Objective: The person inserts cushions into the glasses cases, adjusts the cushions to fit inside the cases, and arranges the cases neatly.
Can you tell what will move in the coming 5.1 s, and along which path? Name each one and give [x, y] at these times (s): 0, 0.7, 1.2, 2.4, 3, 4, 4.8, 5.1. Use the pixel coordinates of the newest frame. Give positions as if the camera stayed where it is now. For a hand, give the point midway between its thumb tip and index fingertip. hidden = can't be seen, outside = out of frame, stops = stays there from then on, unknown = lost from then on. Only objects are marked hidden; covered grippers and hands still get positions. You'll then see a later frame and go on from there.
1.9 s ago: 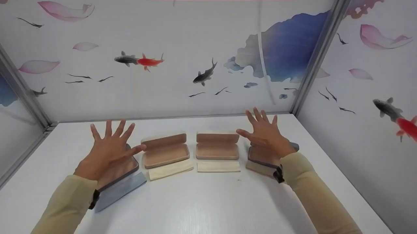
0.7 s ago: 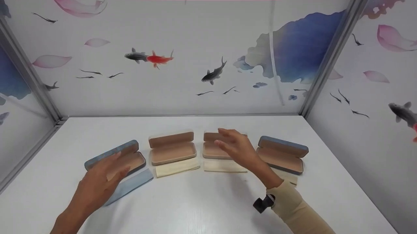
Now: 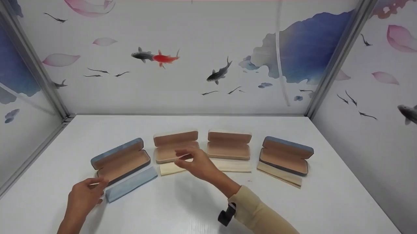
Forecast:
light blue cloth cushion: [132, 184] [132, 184] [133, 184] [124, 178] [120, 168] stops
left hand: [111, 179] [110, 190] [112, 191] [106, 181] [102, 173] stops
right hand: [179, 156] [160, 166] [158, 169] [149, 170] [148, 157] [146, 153] stops

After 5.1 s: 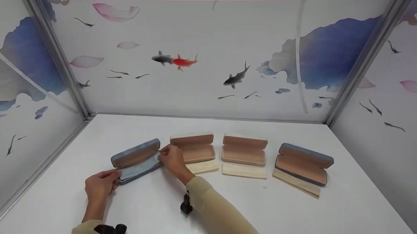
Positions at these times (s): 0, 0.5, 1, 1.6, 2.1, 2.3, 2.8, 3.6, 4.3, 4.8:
left hand: [122, 173] [112, 164] [117, 159] [121, 162] [122, 162] [122, 163] [124, 164] [126, 167] [126, 169] [127, 171]
right hand: [164, 154] [164, 142] [158, 143] [159, 145] [161, 148] [161, 150] [162, 152] [160, 155] [160, 157] [161, 160]

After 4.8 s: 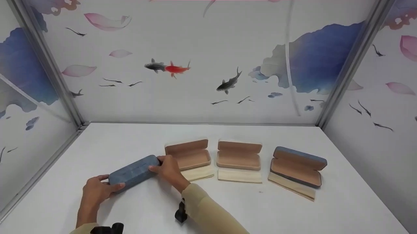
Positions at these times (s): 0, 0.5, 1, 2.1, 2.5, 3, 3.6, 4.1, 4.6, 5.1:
left hand: [121, 180] [120, 179] [117, 168] [158, 146] [166, 151] [169, 160] [173, 171] [177, 176] stops
right hand: [156, 168] [157, 163] [161, 155] [201, 144] [210, 145] [212, 155] [212, 167] [213, 168] stops

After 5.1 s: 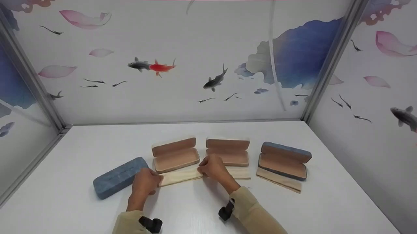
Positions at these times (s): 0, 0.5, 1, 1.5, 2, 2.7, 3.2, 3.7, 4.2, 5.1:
pale yellow cloth cushion: [180, 175] [178, 173] [177, 169] [177, 163] [176, 157] [176, 158] [177, 158] stops
left hand: [164, 178] [162, 175] [161, 169] [160, 166] [160, 159] [161, 159] [161, 160] [162, 160] [159, 157] [156, 147]
right hand: [202, 169] [200, 166] [200, 160] [199, 155] [199, 148] [199, 149] [199, 150] [198, 150] [200, 149] [198, 140]

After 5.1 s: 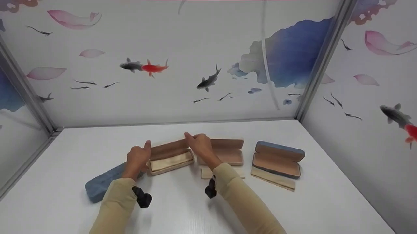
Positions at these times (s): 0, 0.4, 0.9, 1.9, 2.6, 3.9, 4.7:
left hand: [150, 148] [152, 149] [151, 150] [154, 154] [157, 157] [156, 159] [156, 162]
right hand: [191, 140] [188, 139] [191, 140] [192, 144] [191, 147] [192, 151] [192, 154]

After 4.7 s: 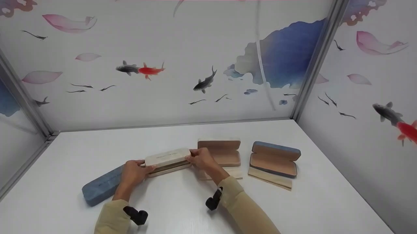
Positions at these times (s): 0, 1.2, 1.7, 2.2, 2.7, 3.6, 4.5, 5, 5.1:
left hand: [154, 164] [155, 168] [155, 167] [151, 160] [160, 152] [197, 151] [203, 165] [204, 170] [204, 171]
right hand: [189, 155] [190, 157] [191, 158] [192, 153] [202, 148] [232, 150] [242, 165] [241, 170] [241, 171]

